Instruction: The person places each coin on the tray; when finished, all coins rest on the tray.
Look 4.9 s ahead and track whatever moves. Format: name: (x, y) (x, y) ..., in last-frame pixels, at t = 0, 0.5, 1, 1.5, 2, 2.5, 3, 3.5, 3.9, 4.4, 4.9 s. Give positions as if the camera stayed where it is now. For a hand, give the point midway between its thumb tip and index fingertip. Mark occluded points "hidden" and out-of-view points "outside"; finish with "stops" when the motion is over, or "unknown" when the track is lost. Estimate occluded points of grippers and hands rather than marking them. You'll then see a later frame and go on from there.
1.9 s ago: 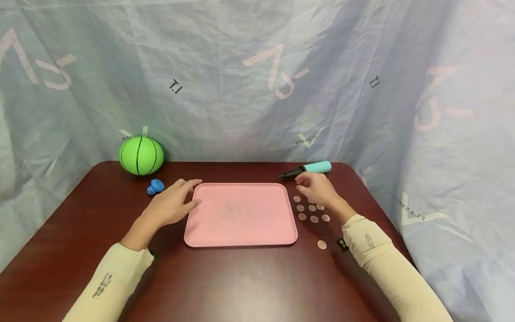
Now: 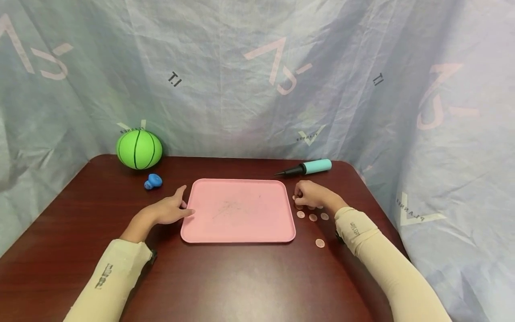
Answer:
small copper coin: (295, 198) (295, 197) (297, 192) (276, 181) (250, 178) (228, 181) (216, 183) (210, 187) stops
right hand: (299, 200) (301, 200) (301, 195) (280, 184) (254, 179) (231, 183) (221, 188) (217, 190) (214, 190) (217, 186) (256, 184)

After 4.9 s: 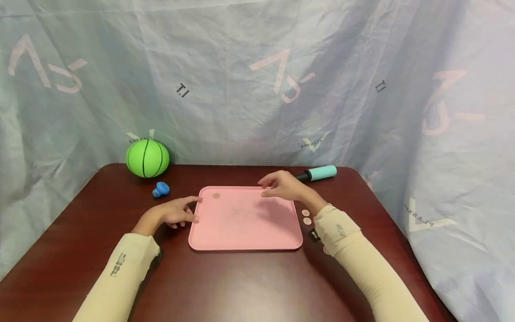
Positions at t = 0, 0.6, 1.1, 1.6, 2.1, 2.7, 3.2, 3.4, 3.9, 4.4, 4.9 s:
right hand: (262, 190) (309, 209) stops

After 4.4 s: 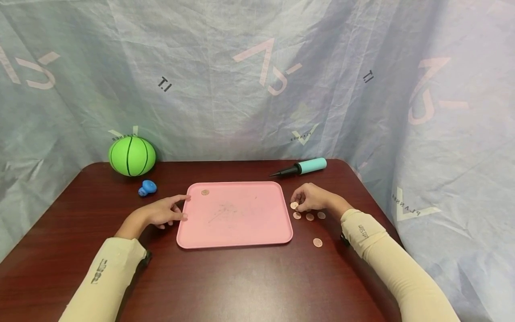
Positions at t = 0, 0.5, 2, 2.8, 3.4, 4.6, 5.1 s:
small copper coin: (295, 205) (295, 203) (259, 186) (230, 187) (218, 193) stops
right hand: (298, 207) (297, 206) (259, 187) (231, 189) (220, 193) stops

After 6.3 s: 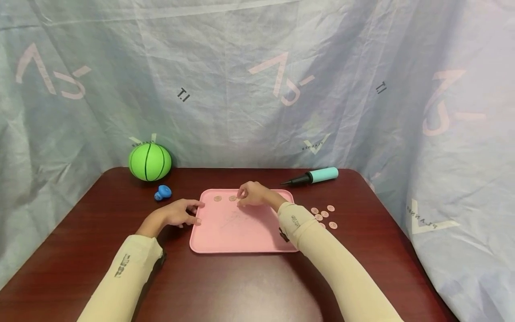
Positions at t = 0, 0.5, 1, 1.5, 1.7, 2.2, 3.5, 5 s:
right hand: (241, 202) (256, 196) (275, 198) (299, 209) (307, 215) (311, 224) (309, 224) (313, 228)

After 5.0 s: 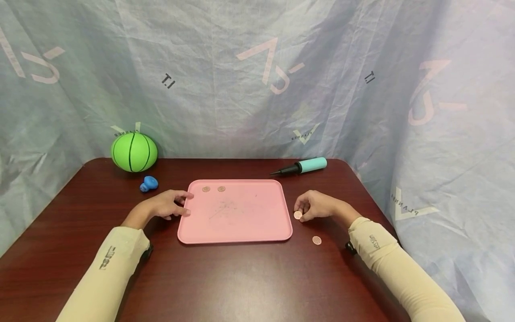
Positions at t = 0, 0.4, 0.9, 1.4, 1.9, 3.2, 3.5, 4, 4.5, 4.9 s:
small copper coin: (298, 215) (297, 215) (297, 214) (294, 211) (285, 204) (255, 187) (252, 187) (244, 189) (239, 189) (238, 189)
right hand: (302, 218) (302, 218) (301, 218) (297, 213) (287, 206) (256, 187) (253, 186) (245, 189) (241, 190) (241, 190)

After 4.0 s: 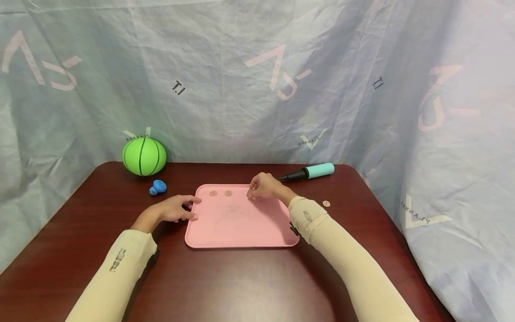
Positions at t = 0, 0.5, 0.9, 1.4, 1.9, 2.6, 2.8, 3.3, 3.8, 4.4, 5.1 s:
right hand: (252, 193) (248, 194) (247, 194) (245, 194) (243, 194) (243, 194) (244, 194) (246, 195) (253, 193) (277, 191) (309, 211)

